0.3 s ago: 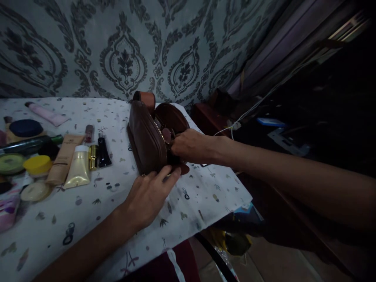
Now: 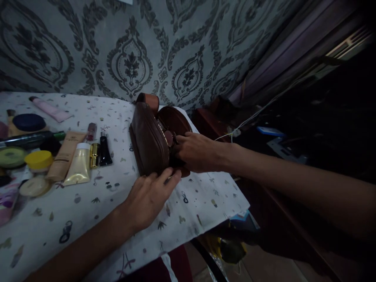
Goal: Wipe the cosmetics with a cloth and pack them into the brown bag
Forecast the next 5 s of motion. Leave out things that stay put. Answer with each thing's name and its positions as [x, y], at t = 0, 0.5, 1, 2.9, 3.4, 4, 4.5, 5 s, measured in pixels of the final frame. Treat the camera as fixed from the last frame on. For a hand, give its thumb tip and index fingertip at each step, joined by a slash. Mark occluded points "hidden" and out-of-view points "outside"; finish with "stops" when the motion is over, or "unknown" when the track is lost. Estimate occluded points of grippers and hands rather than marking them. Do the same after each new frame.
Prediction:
small jar with yellow lid: [39, 161] [39, 161] [39, 161] [39, 161] [39, 161] [40, 159] [17, 163] [91, 185]
white wiping cloth: hidden hidden hidden [131, 278] [17, 189] [12, 189] [7, 188] [86, 204]
left hand: [154, 188]/[180, 171] [155, 189]/[178, 173] [151, 190]/[177, 171] [126, 266]/[144, 244] [14, 178]/[26, 164] [37, 167]/[46, 148] [26, 165]/[26, 145] [90, 194]/[92, 175]
right hand: [185, 163]/[183, 160] [174, 169]/[178, 168] [183, 164]/[173, 161] [119, 225]/[107, 222] [84, 189]/[79, 180] [89, 192]/[79, 192] [85, 192]/[77, 186] [88, 195]/[81, 177]

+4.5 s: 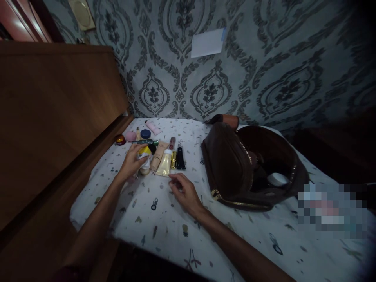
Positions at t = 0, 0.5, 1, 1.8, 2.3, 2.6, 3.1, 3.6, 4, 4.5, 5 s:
small jar with yellow lid: [145, 154] [174, 180] [174, 183] [174, 180] [172, 183] [171, 183] [174, 178] [180, 187] [189, 188] [175, 175] [175, 176]
white wiping cloth: [140, 165] [171, 191] [169, 191] [162, 185] [157, 192] [157, 193] [162, 193] [164, 203] [168, 201] [138, 143] hidden
left hand: [148, 156]/[149, 145] [175, 185]/[177, 173] [173, 181]/[174, 178] [167, 172]/[171, 174] [166, 173]/[168, 175] [164, 173]/[166, 177] [169, 180]/[172, 179] [177, 190]/[175, 182] [177, 180]/[178, 181] [142, 136]/[143, 137] [136, 119]/[138, 118]
right hand: [171, 183]/[167, 177] [171, 187]/[168, 172] [171, 190]/[168, 176] [167, 187]/[169, 173] [163, 187]/[167, 175] [162, 191]/[166, 177] [166, 185]/[172, 170] [173, 197]/[177, 171] [182, 193]/[186, 179] [172, 180]/[171, 168] [172, 179]/[174, 165]

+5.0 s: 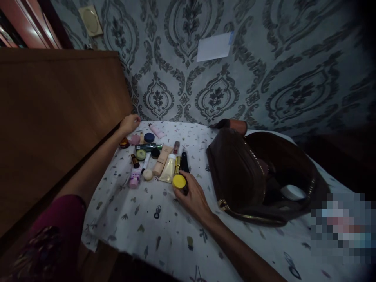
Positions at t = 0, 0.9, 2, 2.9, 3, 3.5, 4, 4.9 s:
small jar with yellow lid: [179, 183] [180, 183] [228, 195] [318, 187] [317, 187] [282, 196] hidden hidden
white wiping cloth: hidden hidden hidden [274, 257] [268, 253] [249, 223] [252, 244] [243, 241]
left hand: [140, 123]/[142, 122] [162, 129]/[166, 125] unknown
right hand: [176, 187]/[178, 172] [177, 185]/[178, 174] [218, 205]/[223, 181] [305, 192]/[311, 175] [306, 192]/[309, 172] [279, 205]/[278, 192] [268, 195]/[265, 195] [268, 196]/[266, 196]

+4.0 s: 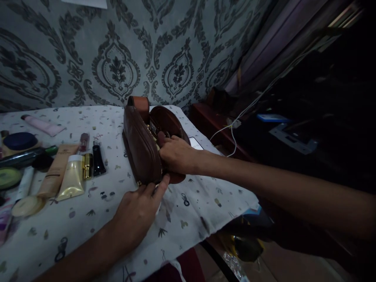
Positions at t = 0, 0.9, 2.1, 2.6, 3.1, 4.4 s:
white wiping cloth: [158, 208] [154, 209] [152, 206] [127, 210] [125, 206] hidden
left hand: [143, 202]/[167, 177] [137, 205]/[164, 176] [145, 194]/[163, 172] [127, 215]/[133, 201] [124, 214]/[132, 204] [50, 201]/[52, 215]
right hand: [164, 160]/[163, 161] [163, 162]/[164, 161] [182, 171]/[177, 176] [181, 177]/[175, 164] [152, 198]/[156, 165] [86, 222]/[83, 216]

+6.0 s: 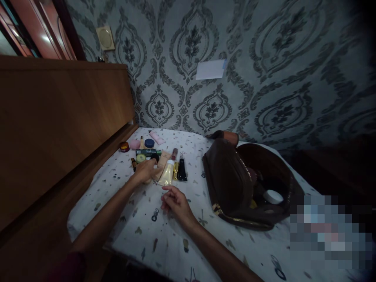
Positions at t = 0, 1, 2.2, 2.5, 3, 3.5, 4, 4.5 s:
long dark green bottle: [149, 153] [150, 152] [151, 149] [158, 148] [161, 165] [167, 178] [167, 199] [170, 214]
white wiping cloth: hidden hidden hidden hidden hidden [150, 168] [148, 186] [154, 202]
left hand: [160, 167]/[156, 165] [148, 154]/[147, 150] [150, 153]/[149, 147] [156, 151]/[154, 147] [153, 145]/[156, 152] [149, 159]/[153, 161] [155, 179]/[156, 182] [159, 203]/[159, 194]
right hand: [162, 196]/[162, 190] [164, 196]/[162, 192] [162, 147]/[164, 147] [162, 142]/[163, 146] [175, 157]/[175, 162] [180, 178]/[179, 172] [176, 202]/[176, 194] [176, 228]/[177, 211]

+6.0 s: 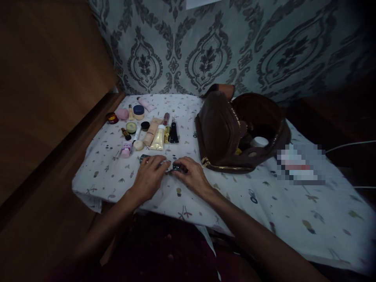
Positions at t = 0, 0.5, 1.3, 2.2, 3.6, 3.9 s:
white wiping cloth: [166, 167] [146, 160] [147, 158] [152, 158] [168, 168] [151, 156]
left hand: [162, 168]/[170, 164] [142, 163]/[149, 157] [144, 162]/[152, 156] [149, 157]/[155, 152] [164, 172]/[173, 167] [148, 156]/[155, 150]

